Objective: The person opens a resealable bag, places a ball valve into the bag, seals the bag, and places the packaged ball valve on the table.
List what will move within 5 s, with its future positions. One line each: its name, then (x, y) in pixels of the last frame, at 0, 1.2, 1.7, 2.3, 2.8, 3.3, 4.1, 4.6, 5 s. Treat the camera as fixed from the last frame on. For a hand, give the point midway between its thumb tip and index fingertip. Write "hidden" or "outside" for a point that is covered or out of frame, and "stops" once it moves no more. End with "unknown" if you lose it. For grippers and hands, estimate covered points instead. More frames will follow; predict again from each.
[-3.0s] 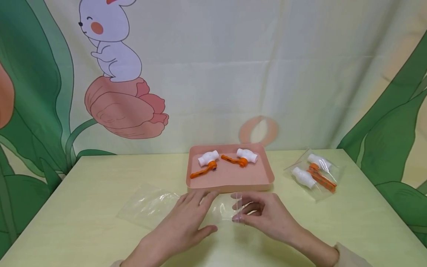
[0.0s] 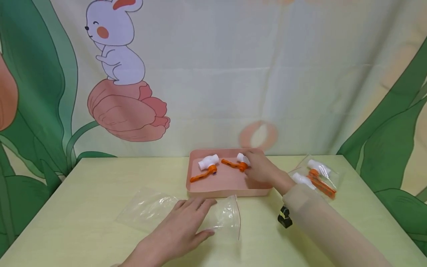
white ball valve with orange handle: (242, 161) (242, 165) (242, 163) (243, 158) (247, 158) (248, 165) (250, 176) (244, 185) (238, 191)
clear resealable bag: (217, 216) (216, 218) (216, 219) (216, 217) (213, 213) (208, 208) (202, 204) (204, 202) (208, 201)
left hand: (211, 208) (210, 209) (210, 210) (209, 208) (207, 202) (203, 199) (196, 195) (198, 195) (201, 195)
right hand: (235, 158) (241, 161) (242, 159) (241, 153) (245, 153) (248, 159) (250, 169) (245, 176) (241, 181)

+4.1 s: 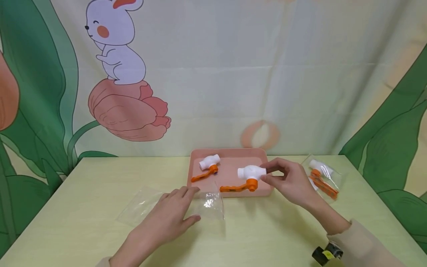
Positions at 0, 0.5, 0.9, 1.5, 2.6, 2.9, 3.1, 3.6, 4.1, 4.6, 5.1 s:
white ball valve with orange handle: (251, 177) (245, 185) (240, 191) (236, 193) (231, 196) (229, 196) (230, 196) (228, 199) (224, 202) stops
clear resealable bag: (203, 204) (205, 202) (209, 201) (209, 201) (211, 202) (210, 201) (210, 202) (211, 205) (214, 208) (216, 209) (218, 210)
left hand: (197, 195) (199, 195) (201, 196) (203, 195) (213, 196) (213, 195) (213, 194) (216, 196) (218, 198) stops
right hand: (251, 169) (246, 177) (242, 181) (240, 184) (236, 189) (235, 189) (235, 189) (232, 191) (228, 193) (229, 189) (226, 190)

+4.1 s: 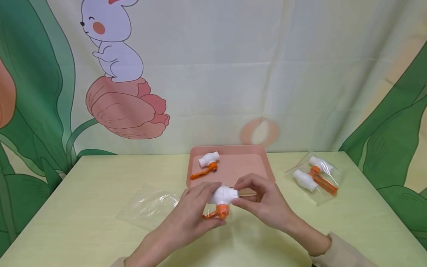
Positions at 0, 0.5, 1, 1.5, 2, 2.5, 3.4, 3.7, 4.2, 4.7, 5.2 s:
white ball valve with orange handle: (223, 200) (222, 202) (223, 202) (225, 205) (224, 206) (230, 209) (229, 213) (228, 214) stops
clear resealable bag: (213, 205) (216, 207) (217, 207) (220, 209) (224, 210) (230, 212) (233, 213) (231, 215) stops
left hand: (217, 196) (219, 198) (220, 198) (223, 200) (224, 198) (227, 202) (221, 194) (216, 196) (214, 196) (213, 196) (210, 194)
right hand: (227, 190) (228, 186) (225, 188) (225, 191) (228, 190) (228, 187) (224, 187) (226, 188) (237, 197) (238, 195) (240, 195)

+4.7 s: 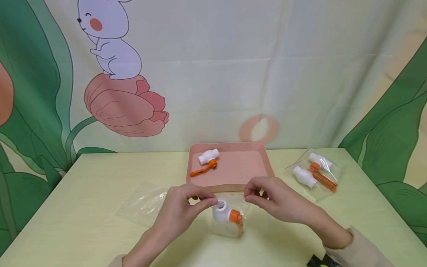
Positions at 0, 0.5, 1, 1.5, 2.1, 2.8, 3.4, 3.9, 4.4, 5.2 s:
white ball valve with orange handle: (226, 213) (225, 212) (227, 213) (228, 214) (233, 213) (230, 217) (232, 217) stops
clear resealable bag: (228, 215) (228, 215) (230, 215) (231, 215) (235, 213) (233, 218) (235, 218) stops
left hand: (212, 194) (210, 192) (210, 193) (210, 194) (215, 195) (216, 197) (219, 198) stops
right hand: (238, 192) (239, 192) (240, 191) (234, 192) (233, 193) (229, 196) (229, 197) (226, 199) stops

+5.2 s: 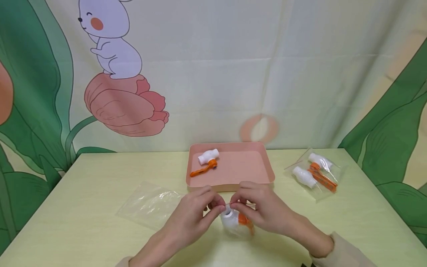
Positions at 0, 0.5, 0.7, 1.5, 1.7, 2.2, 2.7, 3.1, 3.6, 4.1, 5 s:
white ball valve with orange handle: (235, 220) (235, 220) (235, 220) (228, 217) (228, 216) (228, 204) (230, 198) (233, 198) (237, 201) (243, 207) (281, 209)
clear resealable bag: (236, 220) (237, 221) (237, 221) (233, 219) (232, 218) (232, 205) (230, 195) (232, 194) (235, 196) (241, 202) (278, 206)
left hand: (219, 200) (218, 199) (217, 199) (210, 195) (210, 194) (206, 188) (207, 185) (209, 186) (213, 187) (218, 193) (207, 195)
right hand: (225, 199) (227, 200) (230, 200) (238, 199) (236, 203) (229, 198) (225, 192) (229, 190) (233, 192) (238, 197) (272, 204)

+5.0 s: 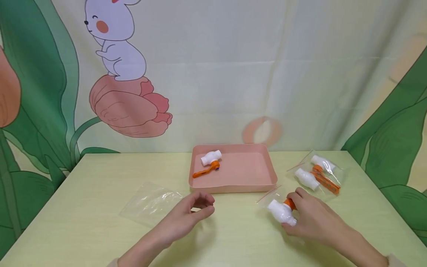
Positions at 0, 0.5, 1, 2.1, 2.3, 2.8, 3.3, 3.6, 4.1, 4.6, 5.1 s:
white ball valve with orange handle: (283, 211) (299, 212) (304, 207) (305, 193) (305, 193) (302, 193) (307, 194) stops
clear resealable bag: (281, 208) (297, 209) (302, 205) (305, 193) (305, 193) (302, 193) (307, 195) stops
clear resealable bag: (153, 205) (153, 205) (153, 205) (153, 205) (153, 205) (156, 208) (167, 218) (167, 218) (168, 219) (170, 220) (176, 219)
left hand: (210, 196) (200, 193) (193, 188) (184, 187) (180, 189) (171, 200) (177, 211) (178, 209) (177, 208) (178, 208) (185, 207)
right hand: (274, 206) (290, 208) (294, 203) (295, 189) (294, 188) (287, 186) (282, 189) (280, 191) (277, 193) (274, 194) (266, 197)

